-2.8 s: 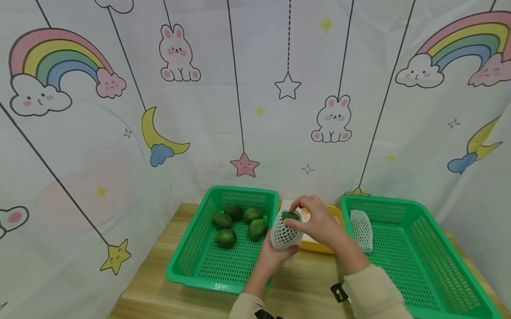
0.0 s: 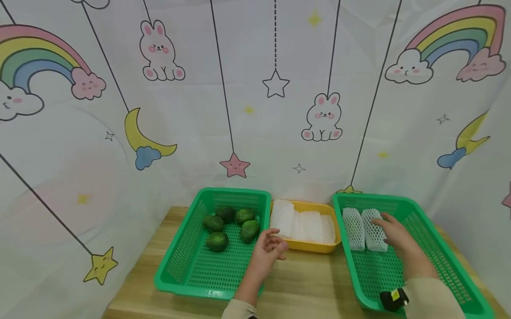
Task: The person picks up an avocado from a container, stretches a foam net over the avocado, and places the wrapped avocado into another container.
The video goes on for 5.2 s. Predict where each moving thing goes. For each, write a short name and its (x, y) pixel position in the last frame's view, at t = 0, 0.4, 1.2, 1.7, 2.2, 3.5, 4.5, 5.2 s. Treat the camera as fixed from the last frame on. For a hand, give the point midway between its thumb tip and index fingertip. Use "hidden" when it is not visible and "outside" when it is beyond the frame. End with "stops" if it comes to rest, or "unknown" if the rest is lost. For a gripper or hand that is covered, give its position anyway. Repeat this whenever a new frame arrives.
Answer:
green avocado: (217, 241) (217, 241) (217, 241) (218, 244) (230, 224) (295, 238) (308, 266) (304, 269)
left hand: (278, 234) (267, 215) (222, 227) (217, 242) (230, 225) (292, 233) (304, 260) (267, 245)

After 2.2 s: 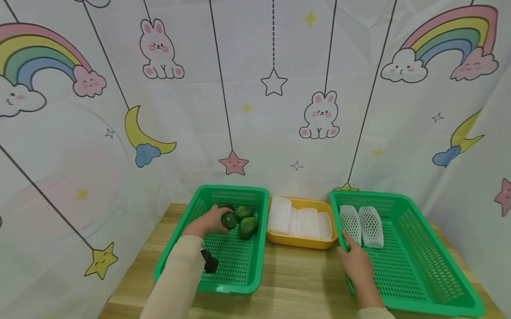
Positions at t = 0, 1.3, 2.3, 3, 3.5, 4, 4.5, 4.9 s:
green avocado: (228, 221) (292, 234) (305, 262) stops
white foam net: (279, 214) (279, 214) (279, 214) (279, 214) (278, 211) (280, 212) (292, 232) (284, 230)
left hand: (228, 221) (289, 229) (301, 257) (265, 241) (261, 246) (263, 232) (272, 235) (287, 234)

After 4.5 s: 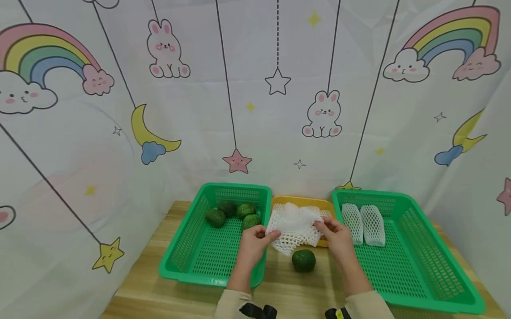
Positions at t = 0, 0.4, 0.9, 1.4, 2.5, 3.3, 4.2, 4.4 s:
green avocado: (303, 261) (303, 261) (302, 259) (313, 201) (287, 213) (284, 226) stops
white foam net: (295, 228) (287, 226) (283, 225) (283, 225) (284, 230) (283, 227) stops
left hand: (275, 232) (289, 231) (286, 233) (285, 230) (286, 231) (285, 230) stops

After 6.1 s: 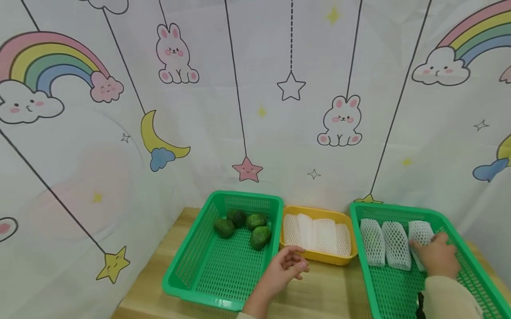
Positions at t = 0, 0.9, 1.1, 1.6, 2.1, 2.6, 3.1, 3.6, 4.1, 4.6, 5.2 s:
green avocado: (260, 237) (260, 237) (260, 237) (260, 237) (260, 237) (262, 235) (260, 221) (274, 230) (295, 241) (317, 261) (315, 280)
left hand: (300, 254) (296, 245) (267, 219) (250, 222) (254, 234) (254, 232) (254, 220) (269, 229) (288, 238) (308, 257) (306, 276)

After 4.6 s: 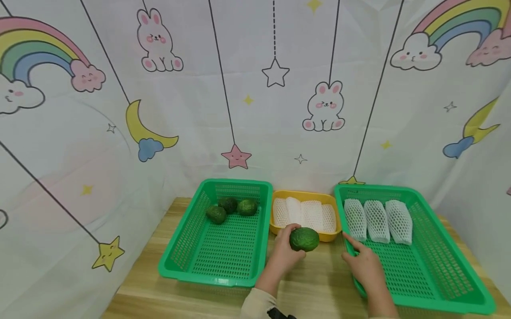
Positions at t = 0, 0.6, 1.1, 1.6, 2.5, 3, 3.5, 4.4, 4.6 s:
green avocado: (304, 239) (303, 258) (303, 263) (303, 266) (303, 266) (303, 266) (303, 266) (298, 265) (302, 245)
white foam net: (312, 214) (312, 214) (312, 214) (312, 214) (309, 210) (291, 202) (290, 221) (273, 221) (275, 221)
left hand: (296, 238) (294, 255) (295, 258) (270, 241) (270, 246) (268, 215) (269, 226) stops

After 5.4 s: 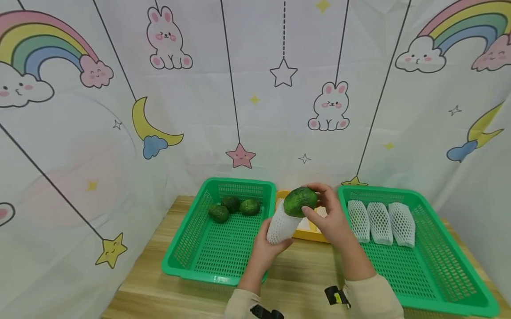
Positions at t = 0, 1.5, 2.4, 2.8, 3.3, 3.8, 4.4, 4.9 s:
green avocado: (301, 201) (285, 223) (285, 228) (282, 226) (285, 222) (326, 232) (365, 243) (366, 244)
white foam net: (282, 225) (280, 226) (285, 231) (283, 228) (285, 222) (325, 233) (365, 244) (366, 247)
left hand: (281, 226) (280, 225) (281, 223) (276, 220) (270, 218) (272, 220) stops
right hand: (300, 196) (281, 215) (288, 210) (291, 207) (288, 213) unknown

